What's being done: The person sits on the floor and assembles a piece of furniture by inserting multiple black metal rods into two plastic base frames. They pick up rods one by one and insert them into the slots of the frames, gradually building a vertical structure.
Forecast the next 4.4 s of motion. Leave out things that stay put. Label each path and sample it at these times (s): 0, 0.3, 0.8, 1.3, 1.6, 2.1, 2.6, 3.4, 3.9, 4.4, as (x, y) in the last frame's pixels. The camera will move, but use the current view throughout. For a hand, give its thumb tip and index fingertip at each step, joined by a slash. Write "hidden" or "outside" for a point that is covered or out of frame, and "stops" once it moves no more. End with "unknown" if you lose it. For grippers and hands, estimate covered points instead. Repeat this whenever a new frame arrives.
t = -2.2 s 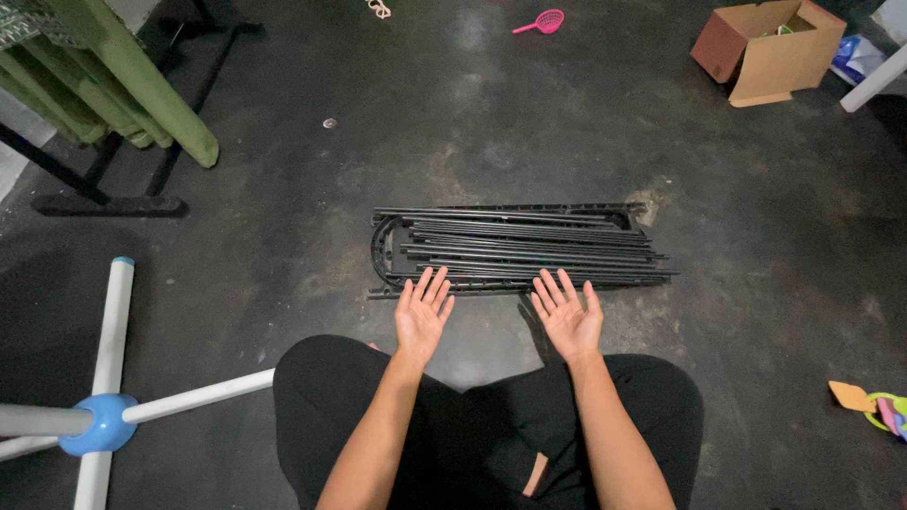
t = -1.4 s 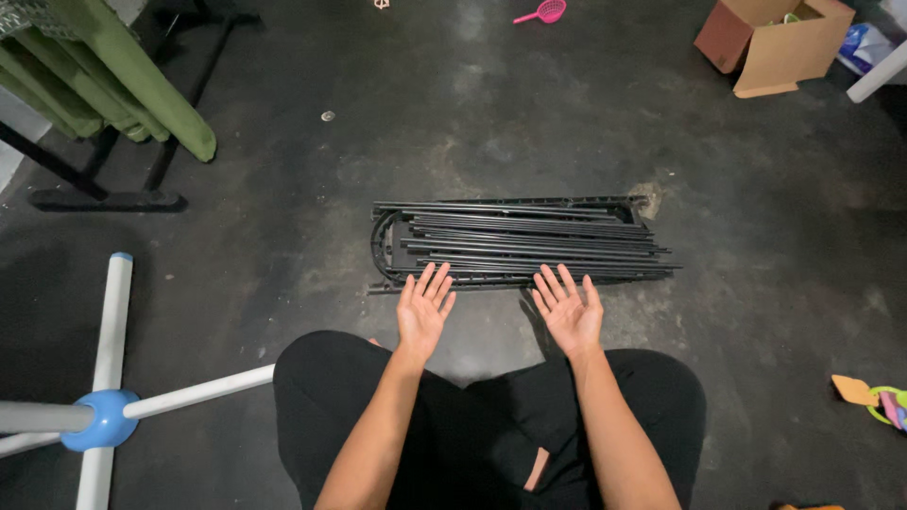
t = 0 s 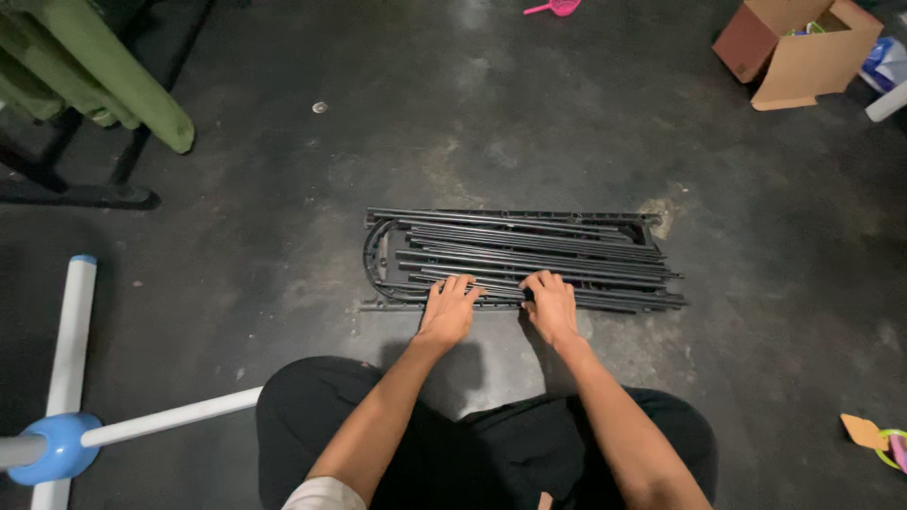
black plastic arched frame: (507, 258) (507, 258) (503, 255) (484, 244) (475, 238) (463, 246) (460, 242) (457, 239) (454, 251) (455, 248)
black plastic arched frame: (522, 266) (522, 266) (522, 265) (501, 258) (495, 246) (488, 253) (488, 249) (489, 248) (483, 263) (486, 261)
small bunch of black rods: (539, 278) (528, 272) (526, 267) (490, 254) (474, 252) (464, 261) (457, 267) (433, 261) stops
left hand: (467, 312)/(482, 291) (456, 308)/(460, 283) (473, 308)/(482, 297) (431, 285)/(441, 278) (413, 270)/(422, 262) (453, 270)/(429, 258) (446, 247)/(423, 235) (437, 277)/(404, 261) (425, 269)/(398, 250) (427, 277)/(399, 251)
right hand: (527, 307)/(523, 287) (505, 296)/(502, 280) (522, 241)/(542, 209) (523, 248)/(539, 219) (518, 250)/(533, 224) (537, 243)/(553, 221) (532, 266)/(546, 247) (548, 277)/(571, 256) (540, 297)/(559, 284) (465, 289)/(487, 276)

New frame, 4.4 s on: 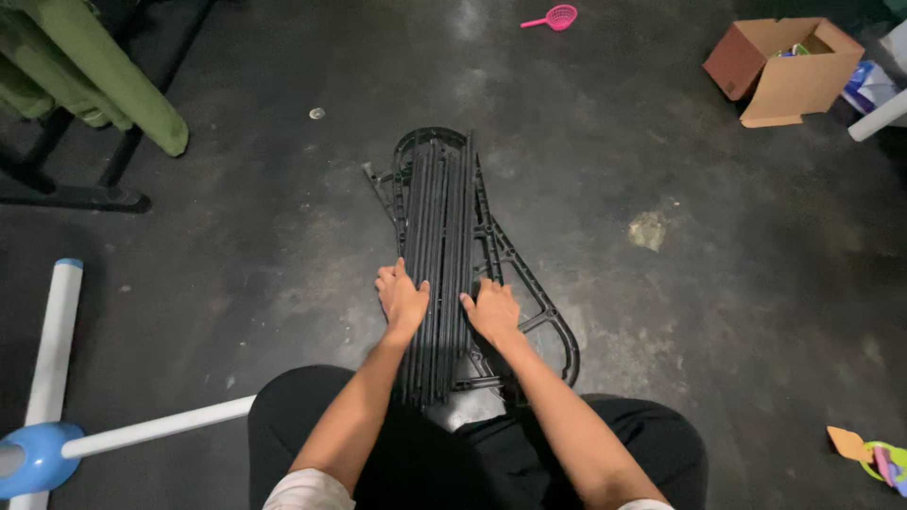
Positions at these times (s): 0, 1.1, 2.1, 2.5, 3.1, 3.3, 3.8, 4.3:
small bunch of black rods: (468, 241) (490, 241) (575, 251) stops
small bunch of black rods: hidden (428, 256) (428, 256) (428, 256) (428, 256) (432, 260) (470, 249) (586, 233)
left hand: (424, 285)/(397, 258) (450, 287)/(428, 256) (459, 290)/(446, 260) (451, 289)/(445, 261) (441, 282)/(422, 260) (436, 282)/(422, 260) (437, 282)/(427, 260) (442, 283)/(434, 263)
right hand: (462, 298)/(484, 285) (498, 284)/(501, 272) (589, 307)/(596, 290) (594, 306)/(601, 288) (477, 317)/(484, 299) (440, 332)/(463, 296) (494, 294)/(504, 273) (609, 278)/(616, 263)

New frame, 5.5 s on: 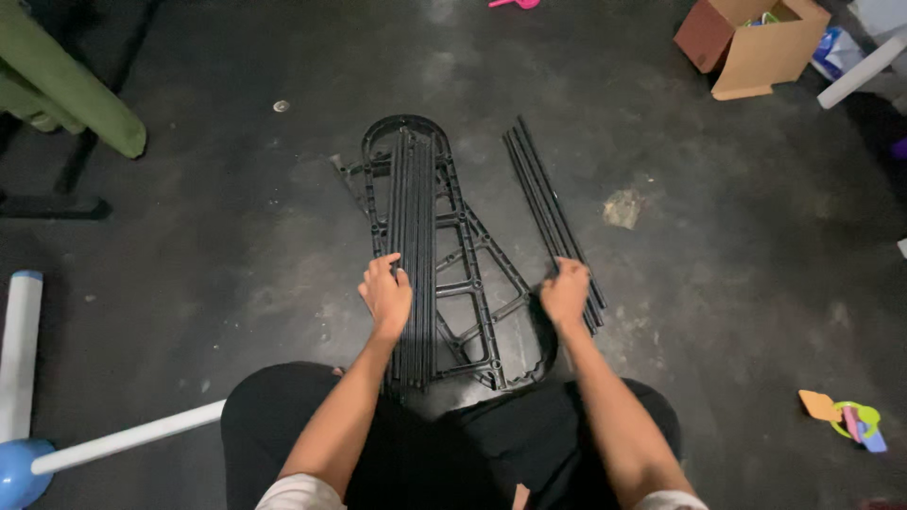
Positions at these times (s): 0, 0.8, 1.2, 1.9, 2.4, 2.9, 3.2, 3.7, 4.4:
small bunch of black rods: hidden (433, 251) (439, 250) (469, 229) (558, 217) (562, 223) (562, 223) (561, 223) hidden
right hand: (550, 283)/(560, 260) (440, 306)/(448, 283) (440, 305)/(453, 278) (481, 294)/(490, 268) (572, 271)/(581, 249) (576, 286)/(582, 255) (578, 291)/(577, 260) (552, 289)/(561, 264) (445, 321)/(463, 292)

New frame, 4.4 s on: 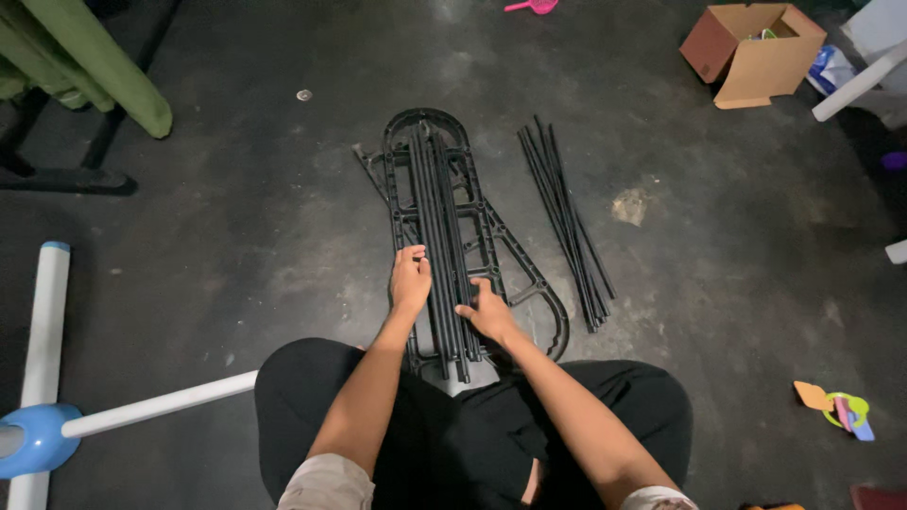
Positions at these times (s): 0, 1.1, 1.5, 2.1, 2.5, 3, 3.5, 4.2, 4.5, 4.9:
small bunch of black rods: (459, 248) (568, 222) (576, 219) (571, 217) hidden hidden hidden hidden hidden hidden
small bunch of black rods: hidden hidden hidden hidden (444, 252) (443, 254) (457, 252) (514, 247) (566, 228) (575, 224)
left hand: (423, 259)/(420, 249) (427, 263)/(427, 249) (430, 266)/(430, 253) (429, 265)/(430, 252) (419, 264)/(421, 252) (420, 273)/(420, 261) (438, 278)/(439, 264) (428, 268)/(429, 257) stops
right hand: (459, 309)/(477, 282) (570, 266)/(585, 258) (580, 282)/(592, 257) (578, 283)/(584, 262) (522, 269)/(522, 259) (445, 302)/(458, 287) (467, 298)/(468, 288) (529, 277)/(530, 263) (574, 270)/(578, 257) (587, 275)/(598, 266)

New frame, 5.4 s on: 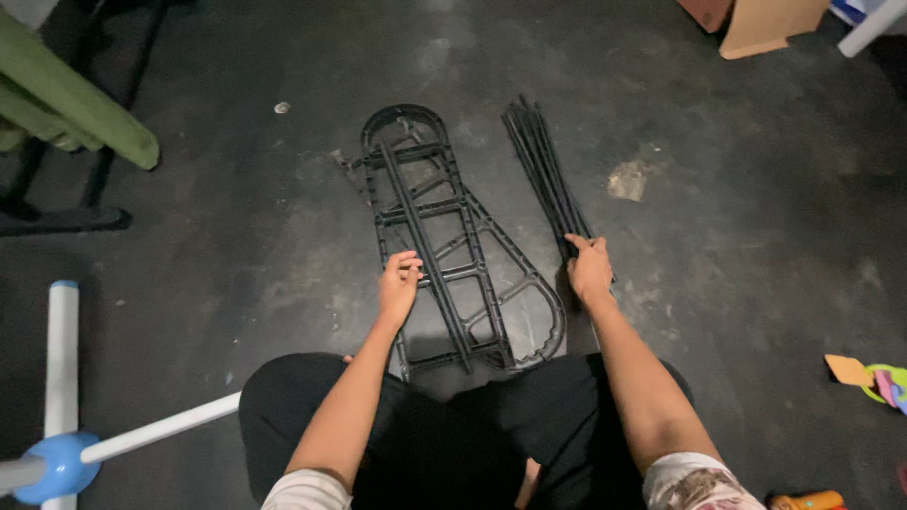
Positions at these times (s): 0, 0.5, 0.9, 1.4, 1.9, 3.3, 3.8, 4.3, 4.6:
small bunch of black rods: (427, 254) (427, 254) (427, 254) (425, 251) (453, 218) (563, 204) (564, 204) (563, 211) hidden
left hand: (414, 267)/(412, 254) (416, 267)/(412, 254) (414, 273)/(411, 259) (418, 278)/(412, 263) (419, 275)/(414, 261) (417, 271)/(414, 257) (404, 271)/(402, 257) (393, 275)/(371, 262) (400, 275)/(383, 266)
right hand: (575, 265)/(571, 240) (552, 260)/(558, 231) (453, 300)/(453, 268) (443, 311)/(435, 279) (470, 267)/(481, 240) (567, 269)/(572, 237) (570, 272)/(578, 244) (513, 282)/(521, 252) (516, 279)/(534, 250)

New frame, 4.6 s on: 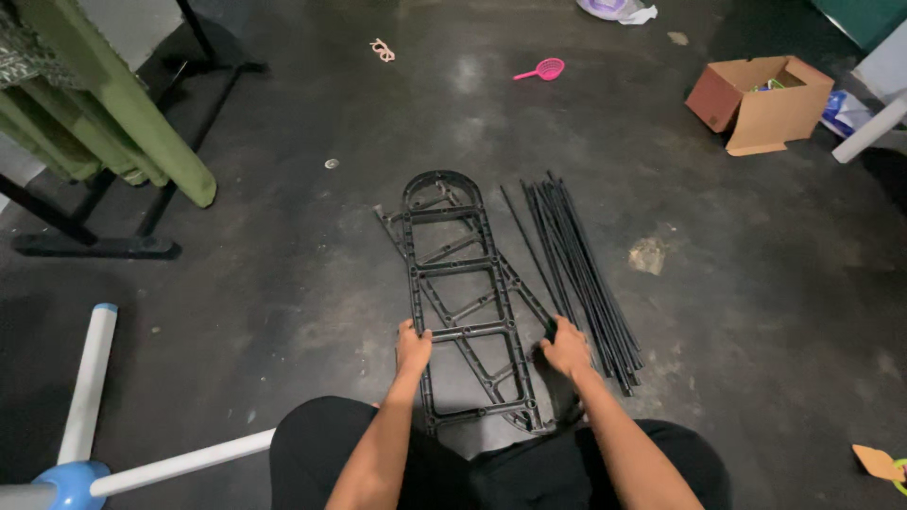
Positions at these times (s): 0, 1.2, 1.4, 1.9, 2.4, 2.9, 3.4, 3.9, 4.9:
black plastic arched frame: (459, 295) (399, 275) (400, 273) (407, 267) (475, 254) (533, 255) (527, 258) (507, 268) (471, 275)
black plastic arched frame: (486, 305) (484, 299) (481, 300) (452, 296) (452, 296) (435, 289) (386, 276) (339, 284) (378, 278)
left hand: (429, 330)/(412, 320) (378, 316)/(366, 309) (381, 316)/(371, 308) (394, 313)/(381, 307) (467, 322)/(445, 299) (470, 374)/(459, 330) (395, 333)/(385, 316) (383, 333)/(366, 320) (429, 339)/(419, 309)
right hand: (542, 341)/(559, 314) (554, 343)/(556, 338) (539, 349)/(544, 340) (544, 325)/(516, 322) (609, 319)/(583, 321) (657, 335)/(628, 333) (645, 339)/(618, 337) (616, 339)/(592, 338) (546, 359)/(523, 357)

